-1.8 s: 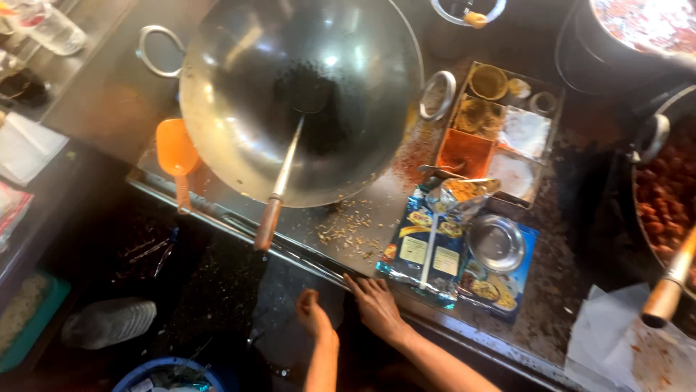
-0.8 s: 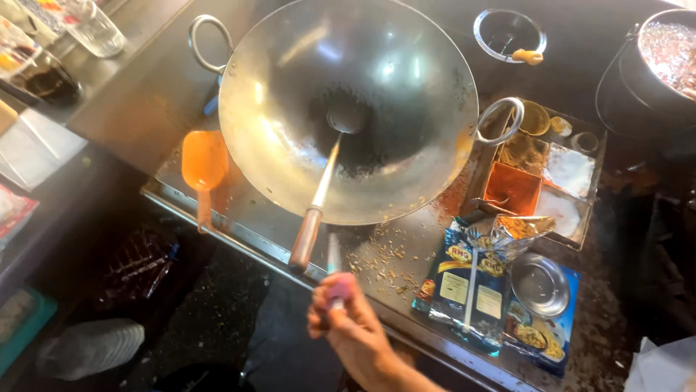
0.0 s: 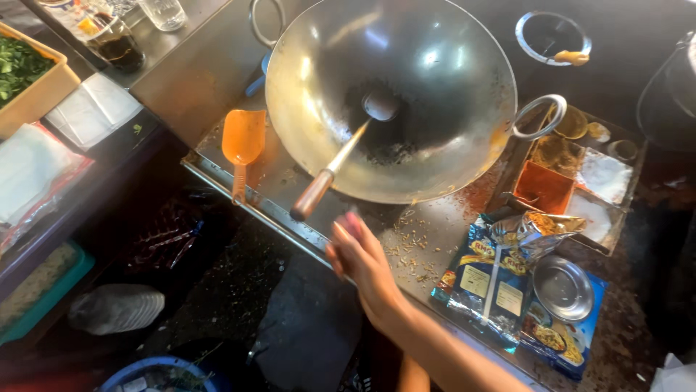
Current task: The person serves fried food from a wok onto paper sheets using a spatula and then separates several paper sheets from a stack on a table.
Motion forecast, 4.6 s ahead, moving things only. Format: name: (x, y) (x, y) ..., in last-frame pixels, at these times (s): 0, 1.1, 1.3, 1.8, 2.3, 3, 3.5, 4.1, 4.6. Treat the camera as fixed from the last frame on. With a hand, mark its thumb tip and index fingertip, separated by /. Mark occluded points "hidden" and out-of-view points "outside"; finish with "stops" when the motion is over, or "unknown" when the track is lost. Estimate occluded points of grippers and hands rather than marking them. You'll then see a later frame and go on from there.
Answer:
silver foil pouch: (542, 232) (532, 231) (534, 225) (550, 274) (484, 263) (461, 234) (381, 197) (378, 189) (378, 187)
left hand: (387, 319)/(398, 321) (465, 256)/(484, 242) (493, 212)/(495, 213) (522, 247)/(499, 235) (471, 251)/(460, 248) (450, 249)/(450, 222) (369, 208)/(343, 184) (321, 265)/(314, 221) (322, 264)/(316, 222)
right hand: (345, 235)/(340, 239) (534, 253)/(539, 230) (541, 239)/(538, 225) (542, 252)/(538, 249) (475, 282)/(495, 248) (431, 275)/(437, 210) (387, 212)/(369, 156) (390, 191)/(376, 171) (388, 193)/(375, 172)

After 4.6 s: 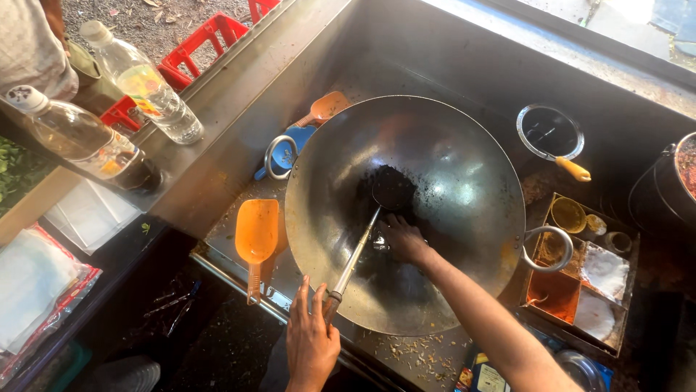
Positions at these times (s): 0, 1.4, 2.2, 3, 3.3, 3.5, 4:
silver foil pouch: (383, 243) (422, 311) outside outside outside outside outside
left hand: (327, 327)/(321, 283) (425, 373)/(386, 330) outside outside outside outside outside
right hand: (391, 242)/(378, 220) (437, 314)/(413, 308) outside (452, 386)/(461, 391) outside outside outside

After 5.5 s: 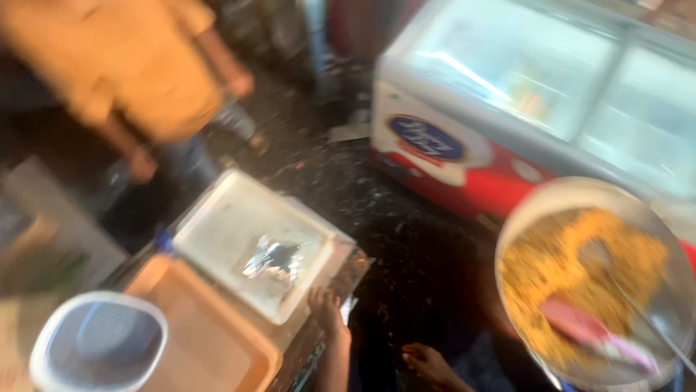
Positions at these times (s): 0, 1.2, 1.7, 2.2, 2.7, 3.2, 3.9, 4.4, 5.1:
left hand: (333, 289)/(319, 282) outside unknown
right hand: (401, 349)/(401, 349) outside unknown

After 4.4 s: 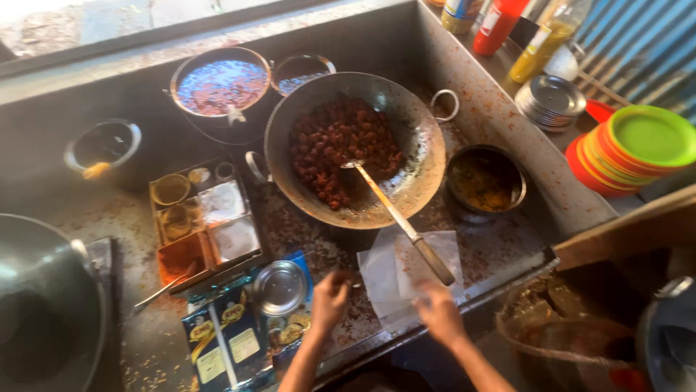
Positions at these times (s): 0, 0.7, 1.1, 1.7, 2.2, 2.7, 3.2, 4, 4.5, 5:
long metal spatula with wooden handle: (387, 205) (387, 205) (387, 205) (399, 207) (426, 208) (390, 224) (436, 226) (408, 243) (433, 204) (426, 218)
stained paper sheet on a steel plate: (424, 265) (404, 274) (384, 281) (343, 280) (326, 278) (328, 288) (336, 229) (336, 193) (278, 216) (298, 212)
left hand: (347, 280)/(347, 271) (378, 268)/(377, 265) (351, 270)/(361, 269) (313, 281)/(323, 272) (299, 282)/(309, 272) (299, 297)/(311, 283) (308, 224)/(307, 212) (301, 205)/(318, 187) (244, 233)/(253, 215) (266, 225)/(275, 207)
right hand: (422, 300)/(424, 286) (435, 284)/(435, 274) (418, 278)/(415, 282) (442, 259)/(438, 234) (474, 266)/(470, 230) (426, 251)/(418, 229) (486, 300)/(484, 264) (474, 327)/(473, 295) (488, 242)/(471, 222) (468, 264)/(461, 239)

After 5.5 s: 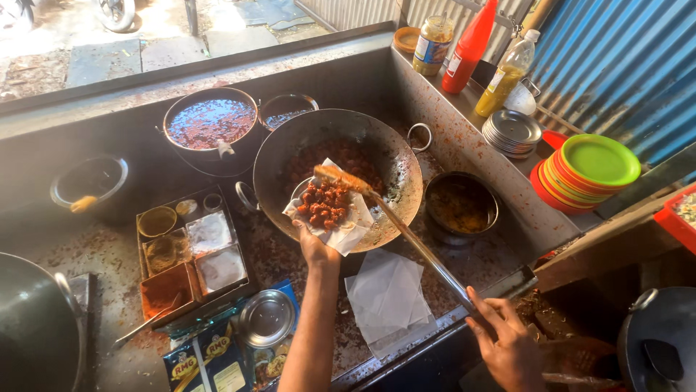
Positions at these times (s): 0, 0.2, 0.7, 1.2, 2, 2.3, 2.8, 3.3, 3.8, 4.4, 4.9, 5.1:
long metal spatula with wooden handle: (413, 240) (406, 241) (390, 225) (419, 218) (416, 240) (411, 235) (395, 250) (409, 215) (416, 218) (413, 230) (396, 218) (401, 221)
stained paper sheet on a steel plate: (329, 209) (324, 210) (265, 223) (291, 223) (342, 206) (335, 208) (323, 209) (276, 224) (294, 226) (335, 218) (330, 295) (331, 310)
clean white paper sheet: (387, 294) (387, 294) (387, 294) (387, 294) (387, 294) (387, 294) (387, 294) (387, 294) (387, 294) (387, 294) (387, 294) (387, 276)
left hand: (295, 222)/(310, 206) (287, 225)/(302, 207) (230, 245)/(236, 226) (257, 238)/(266, 219) (307, 218)/(322, 202) (301, 220)/(315, 204) (288, 221)/(302, 205) (242, 242)/(248, 224) (261, 241)/(269, 223) (301, 229)/(315, 215) (291, 306)/(310, 289) (298, 318)/(312, 307)
right hand: (467, 322)/(469, 287) (461, 322)/(463, 286) (427, 258)/(421, 238) (457, 273)/(456, 247) (471, 319)/(469, 285) (463, 315)/(463, 282) (454, 325)/(451, 292) (454, 258)/(444, 236) (468, 271)/(462, 249) (467, 312)/(469, 280) (428, 269)/(424, 263) (398, 313)/(400, 296)

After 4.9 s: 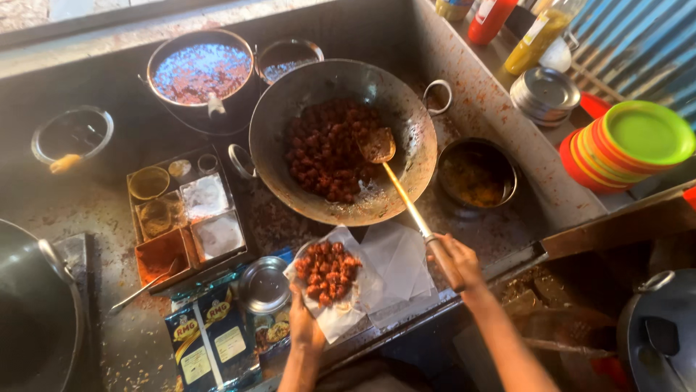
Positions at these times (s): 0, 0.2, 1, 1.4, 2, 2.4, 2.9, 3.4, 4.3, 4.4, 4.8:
long metal spatula with wooden handle: (407, 199) (412, 203) (412, 203) (412, 203) (412, 203) (412, 203) (426, 177) (400, 202) (429, 201) (422, 204) (416, 220)
stained paper sheet on a steel plate: (332, 280) (332, 289) (330, 302) stops
clean white paper sheet: (396, 264) (393, 257) (399, 264) (331, 267) (451, 186) (408, 223) (298, 258) (322, 253) (340, 171) (340, 169) (331, 174)
small steel plate: (548, 88) (548, 88) (548, 88) (548, 88) (538, 100) (437, 166) (302, 256) (320, 255) hidden hidden hidden
left hand: (291, 284)/(311, 265) (299, 292)/(313, 279) (386, 289)/(380, 285) (350, 263)/(346, 255) (427, 182)/(440, 176) (359, 220)/(363, 213) (268, 270)/(269, 260) (283, 268)/(291, 256) (313, 189)/(322, 174) (312, 189)/(322, 173) (303, 193)/(312, 175)
right hand: (436, 249)/(432, 240) (401, 289)/(405, 272) (403, 306)/(407, 301) (535, 181)/(533, 169) (537, 113)/(532, 109) (412, 255)/(399, 242) (474, 216)/(467, 192) (432, 231)/(423, 208) (482, 290)/(482, 260) (484, 291)/(484, 260) (476, 295)/(473, 263)

